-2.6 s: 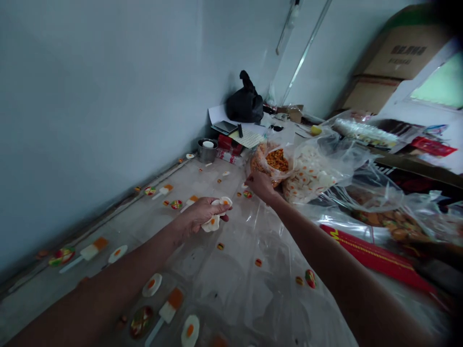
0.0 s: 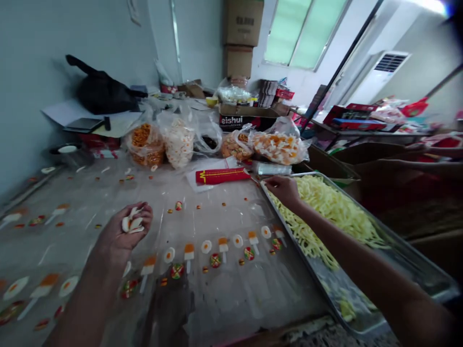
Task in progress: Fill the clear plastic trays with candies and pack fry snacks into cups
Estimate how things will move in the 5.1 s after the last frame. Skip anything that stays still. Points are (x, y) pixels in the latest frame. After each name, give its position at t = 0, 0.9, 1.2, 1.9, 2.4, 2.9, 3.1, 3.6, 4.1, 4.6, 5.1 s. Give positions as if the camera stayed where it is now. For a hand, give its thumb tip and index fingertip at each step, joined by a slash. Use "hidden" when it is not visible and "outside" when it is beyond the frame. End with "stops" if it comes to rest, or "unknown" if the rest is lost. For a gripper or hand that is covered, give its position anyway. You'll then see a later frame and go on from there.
handful of fried-egg candies: (132, 222) (217, 195) (218, 197) (197, 204) (203, 200) (201, 216) (200, 216) (182, 210) (174, 216) (153, 219) (144, 223)
fried-egg candy: (263, 183) hidden hidden hidden hidden (245, 191) stops
fried-egg candy: hidden hidden hidden hidden hidden (200, 205) (201, 208) (202, 196) stops
left hand: (142, 208)/(141, 206) (220, 183)/(219, 183) (221, 186)/(222, 186) (200, 195)/(204, 192) (211, 197)/(204, 187) (210, 210)/(208, 210) (208, 212)/(207, 215) (185, 204)/(182, 211) (180, 200)/(180, 211) (159, 214)/(159, 212) (158, 212)/(155, 215)
right hand: (264, 182)/(262, 181) (233, 190)/(227, 185) (227, 189)/(226, 192) (230, 188)/(230, 186) (219, 191)/(224, 190) (201, 208)/(208, 207) (201, 209)/(205, 211) (197, 194)/(200, 194) (181, 206)/(181, 207) (174, 198)/(174, 197) (152, 216)/(156, 216)

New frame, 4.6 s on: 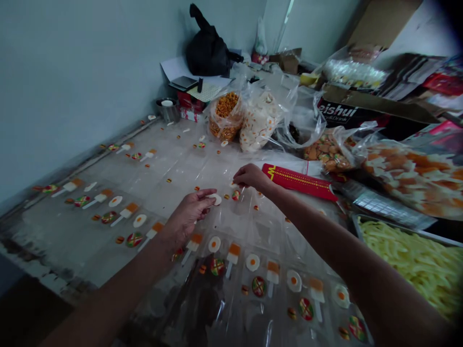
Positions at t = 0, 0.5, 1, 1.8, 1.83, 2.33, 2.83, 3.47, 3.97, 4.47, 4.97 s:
handful of fried-egg candies: (213, 200) (204, 200) (161, 193) (171, 193) (171, 193) (142, 183) (136, 199) (97, 181) (105, 190) (74, 194) (79, 190)
fried-egg candy: hidden (217, 203) (209, 175) hidden hidden hidden hidden hidden (206, 178) stops
fried-egg candy: hidden hidden hidden (176, 189) (175, 189) (177, 172) hidden hidden (142, 160) stops
left hand: (220, 199)/(219, 194) (220, 196)/(215, 196) (170, 186)/(173, 177) (183, 180)/(180, 185) (182, 180)/(179, 184) (148, 177)/(150, 165) (154, 184)/(158, 168) (66, 152)/(105, 152) (81, 159)/(113, 160) (62, 166)/(83, 164) (46, 162)/(86, 159)
right hand: (234, 184)/(235, 182) (213, 197)/(215, 197) (210, 175)/(204, 178) (176, 187)/(178, 183) (176, 188)/(178, 183) (179, 168)/(182, 169) (153, 190)/(153, 188) (155, 159)/(157, 158) (104, 185)/(102, 188) (135, 148)/(136, 147) (75, 181)/(70, 181)

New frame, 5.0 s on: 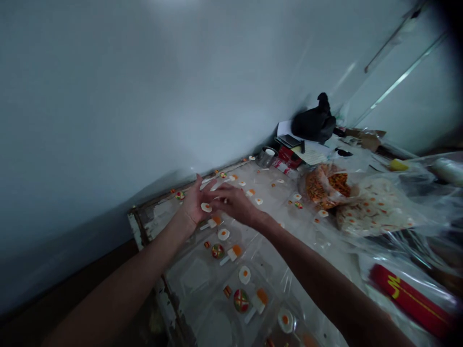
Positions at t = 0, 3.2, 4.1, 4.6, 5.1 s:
small bunch of fried-egg candies: hidden hidden (285, 270) (164, 234) (156, 223)
right hand: (214, 202)/(211, 201) outside (314, 280)/(298, 265) (209, 196)/(210, 197) unknown

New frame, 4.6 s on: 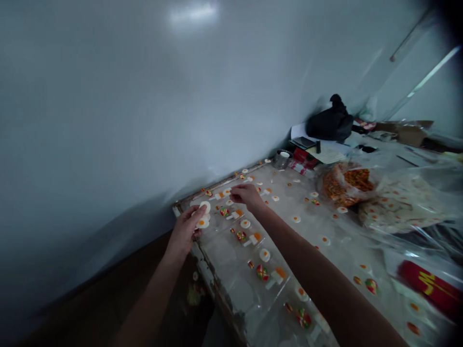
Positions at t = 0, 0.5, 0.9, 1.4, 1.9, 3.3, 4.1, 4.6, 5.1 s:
small bunch of fried-egg candies: (203, 215) (196, 209) (208, 208) (201, 214) (229, 230) outside hidden hidden hidden
fried-egg candy: hidden hidden (223, 198) (253, 196) (369, 261) hidden outside outside (341, 320)
left hand: (208, 207)/(207, 211) (201, 202)/(197, 205) (215, 197)/(212, 199) (207, 209)/(205, 212) (234, 226)/(227, 225) outside unknown

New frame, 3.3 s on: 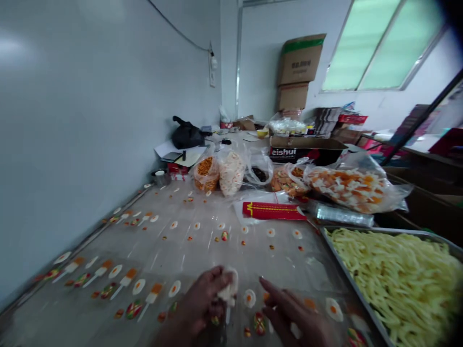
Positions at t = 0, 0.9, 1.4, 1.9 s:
fried-egg candy: hidden outside outside (227, 274)

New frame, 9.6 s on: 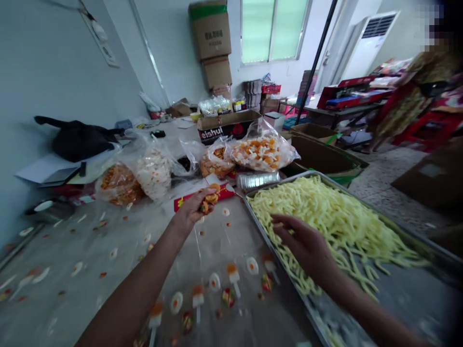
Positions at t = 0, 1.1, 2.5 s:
handful of pizza candies: hidden (187, 262) (129, 346)
round pizza candy: hidden (227, 221) (186, 250)
right hand: (275, 228)/(270, 220) (230, 222)/(225, 220) (180, 327)/(186, 322)

